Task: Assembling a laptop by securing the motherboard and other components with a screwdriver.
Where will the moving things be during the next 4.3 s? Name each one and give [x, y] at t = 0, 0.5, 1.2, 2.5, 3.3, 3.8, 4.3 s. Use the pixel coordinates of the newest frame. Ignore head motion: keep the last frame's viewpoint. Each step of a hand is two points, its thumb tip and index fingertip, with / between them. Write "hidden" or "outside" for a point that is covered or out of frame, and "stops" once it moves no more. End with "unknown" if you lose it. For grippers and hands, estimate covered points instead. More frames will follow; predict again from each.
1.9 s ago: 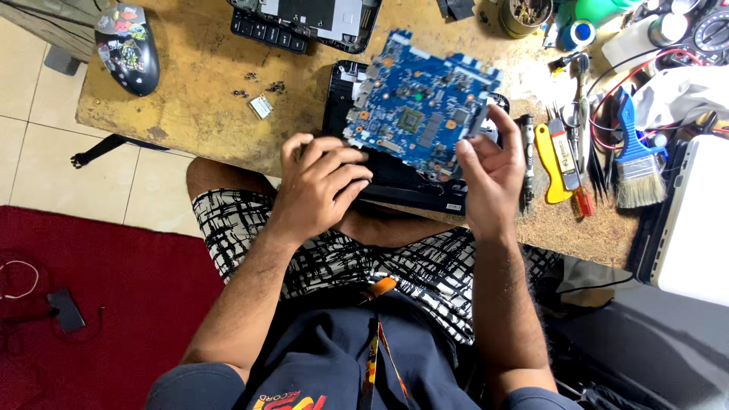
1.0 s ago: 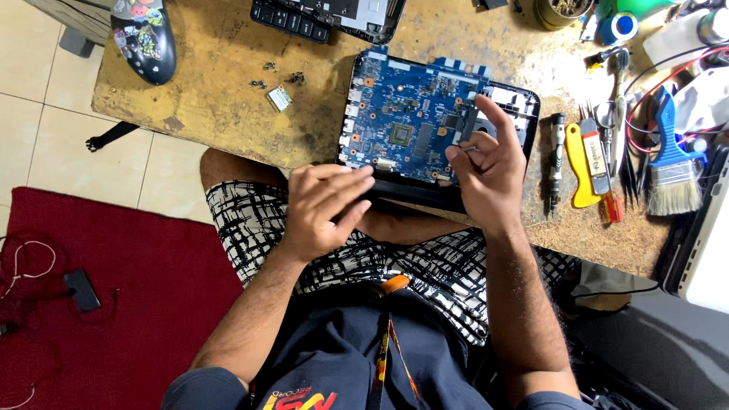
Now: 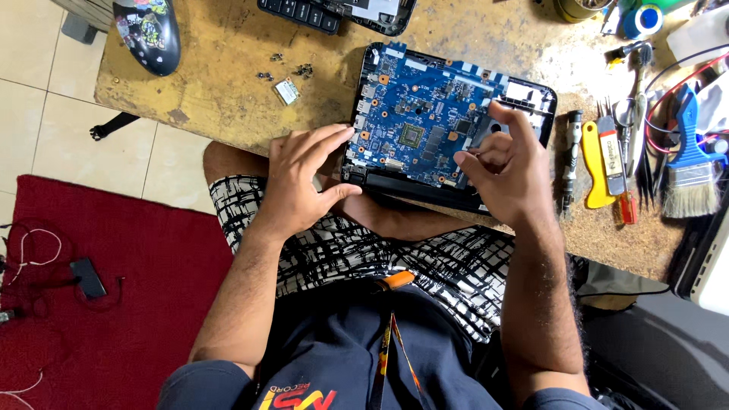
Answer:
left hand: [364, 190]/[350, 130] [362, 190]/[354, 129] [364, 189]/[356, 129] [365, 202]/[353, 138] [365, 200]/[354, 143] [365, 200]/[358, 149] [365, 198]/[355, 155]
right hand: [463, 154]/[493, 104] [466, 156]/[491, 104] [478, 197]/[477, 197] [466, 137]/[485, 123] [475, 127]/[488, 107] [470, 133]/[487, 110] [469, 133]/[489, 108]

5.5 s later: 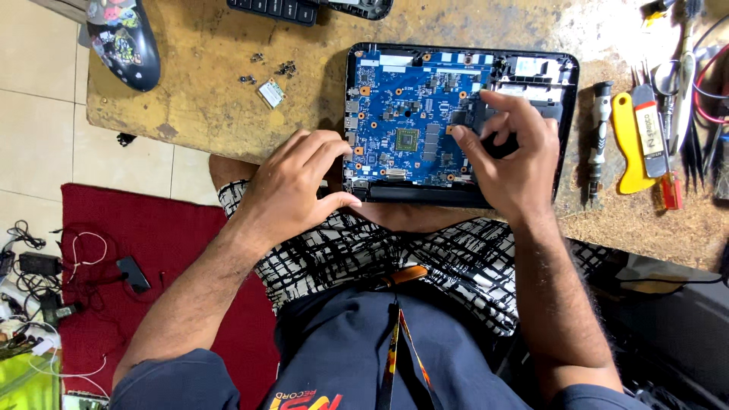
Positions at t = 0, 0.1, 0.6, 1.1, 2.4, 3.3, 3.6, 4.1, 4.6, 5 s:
silver and black precision screwdriver: [599, 142] [599, 142] [599, 142] [599, 142] [599, 142] [423, 192] [412, 206] [407, 204] [405, 195] [401, 198]
left hand: [358, 203]/[351, 150] [357, 203]/[351, 149] [360, 211]/[357, 112] [359, 209]/[361, 111] [397, 218]/[389, 127] [377, 183]/[383, 179] [377, 184]/[380, 182] [382, 184]/[383, 183] [383, 175]/[383, 171] [389, 173]/[382, 171]
right hand: [458, 128]/[484, 95] [456, 127]/[482, 98] [460, 127]/[488, 93] [455, 129]/[481, 94] [581, 132]/[584, 115] [420, 188]/[407, 168] [413, 184]/[402, 183] [396, 193]/[400, 179] [414, 182]/[403, 179] [414, 189]/[401, 181]

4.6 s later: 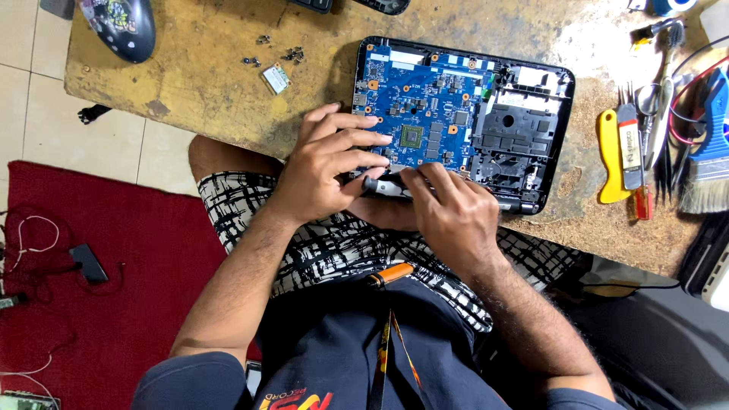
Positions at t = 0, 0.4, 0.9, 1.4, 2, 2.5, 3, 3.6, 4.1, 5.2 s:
silver and black precision screwdriver: [408, 192] [404, 195] [407, 199] [408, 197] [413, 197] [409, 202] [421, 221] [507, 200] [487, 199] [475, 213]
left hand: [388, 171]/[387, 167] [394, 169]/[387, 167] [394, 166]/[388, 167] [394, 163]/[387, 164] [395, 164]/[389, 161] [393, 158]/[380, 165] [384, 179]/[385, 172] [415, 177]/[402, 165] [452, 175]/[455, 172] [454, 185]/[449, 183]
right hand: [418, 180]/[407, 176] [418, 186]/[404, 178] [419, 180]/[405, 175] [412, 175]/[401, 170] [411, 179]/[415, 174] [394, 197]/[412, 181] [436, 204]/[410, 189] [497, 188]/[492, 174] [482, 189]/[478, 182] [465, 198]/[472, 193]

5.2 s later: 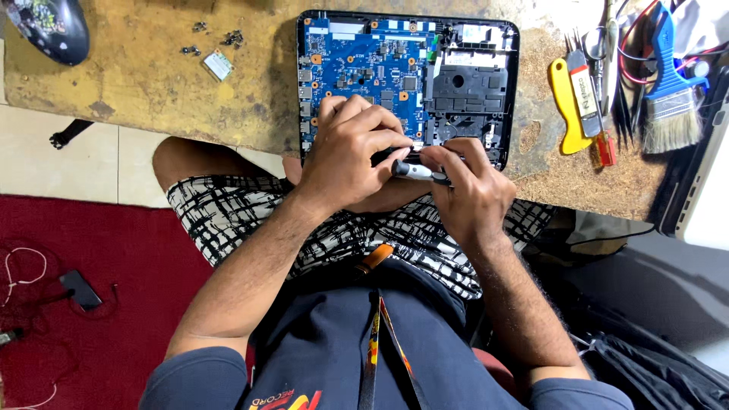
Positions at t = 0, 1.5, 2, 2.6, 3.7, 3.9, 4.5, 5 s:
silver and black precision screwdriver: [435, 177] [419, 163] [423, 159] [463, 162] [455, 190] [475, 181] [488, 153] [486, 152]
left hand: [409, 151]/[404, 149] [392, 153]/[403, 142] [392, 156]/[402, 144] [406, 179]/[411, 154] [399, 182]/[425, 152] [397, 176]/[421, 154] [359, 127]/[349, 94] [241, 73]/[207, 51]
right hand: [423, 162]/[430, 157] [431, 148]/[424, 149] [431, 159]/[431, 151] [458, 161]/[449, 145] [476, 168]/[443, 155] [470, 163]/[458, 146] [468, 136]/[466, 121] [462, 145]/[465, 123]

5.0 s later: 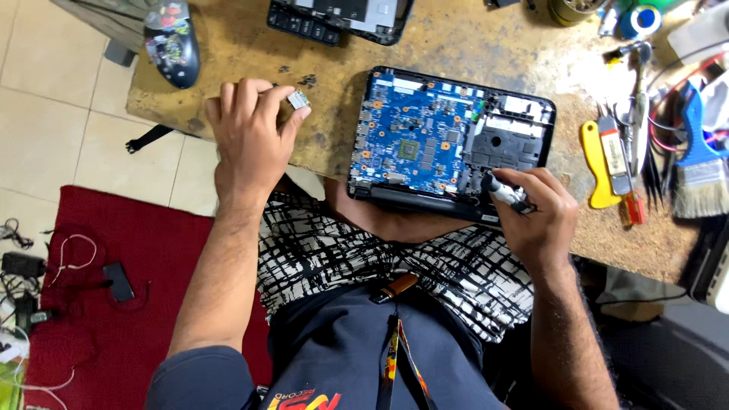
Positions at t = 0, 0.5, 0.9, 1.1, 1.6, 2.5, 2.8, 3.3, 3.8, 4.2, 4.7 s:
silver and black precision screwdriver: [515, 199] [507, 196] [516, 189] [514, 190] [511, 191] [526, 203] [550, 183] [551, 160] [548, 164] stops
small Wi-Fi card: [298, 100] [453, 177] [476, 182] stops
left hand: [311, 111]/[288, 92] [460, 188]/[461, 160] [477, 192]/[481, 167] [476, 191]/[480, 166] [479, 192]/[479, 172] [470, 188]/[472, 180] [452, 186]/[462, 167] [252, 88]/[254, 79] [263, 91]/[262, 73] [261, 92]/[262, 67] [243, 80]/[243, 70]
right hand: [493, 191]/[497, 171] [487, 186]/[496, 170] [485, 188]/[490, 179] [485, 185]/[490, 176] [485, 184]/[490, 178] [502, 185]/[508, 174] [538, 189]/[539, 183] [545, 158]/[621, 146] [546, 160]/[609, 150] [543, 159]/[604, 147] [541, 161]/[600, 149]

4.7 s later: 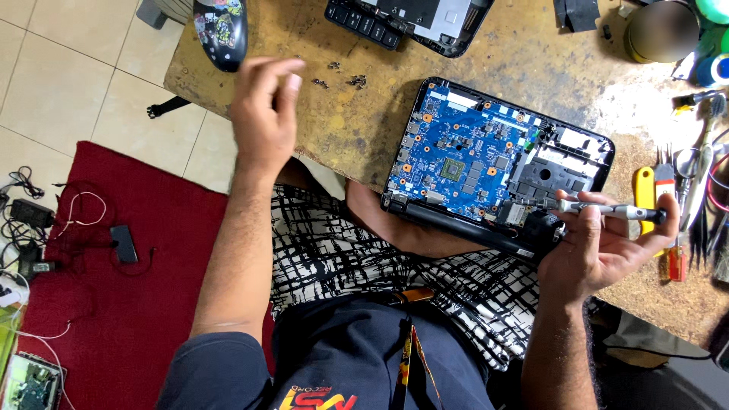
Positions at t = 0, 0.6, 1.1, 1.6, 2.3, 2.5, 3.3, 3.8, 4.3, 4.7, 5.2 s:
silver and black precision screwdriver: [598, 210] [596, 211] [644, 290] [632, 306] [654, 274] [632, 265] [588, 245] [578, 235] [574, 236] [593, 232] [568, 229]
left hand: [296, 73]/[298, 63] [323, 59]/[327, 64] [500, 212]/[508, 208] [502, 211]/[509, 211] [514, 214]/[532, 191] [513, 216]/[532, 191] [516, 216]/[529, 203] [515, 215]/[529, 207] [513, 221]/[527, 209] [505, 233]/[509, 233] [516, 211]/[516, 208]
right hand: [596, 205]/[664, 202] [599, 209]/[665, 211] [618, 277]/outside [613, 302]/[704, 357] [622, 256]/[720, 287] [593, 256]/[677, 259] [567, 244]/[584, 229] [570, 238]/[572, 216] [554, 231]/[570, 223] [561, 235]/[599, 196] [537, 222]/[539, 216]

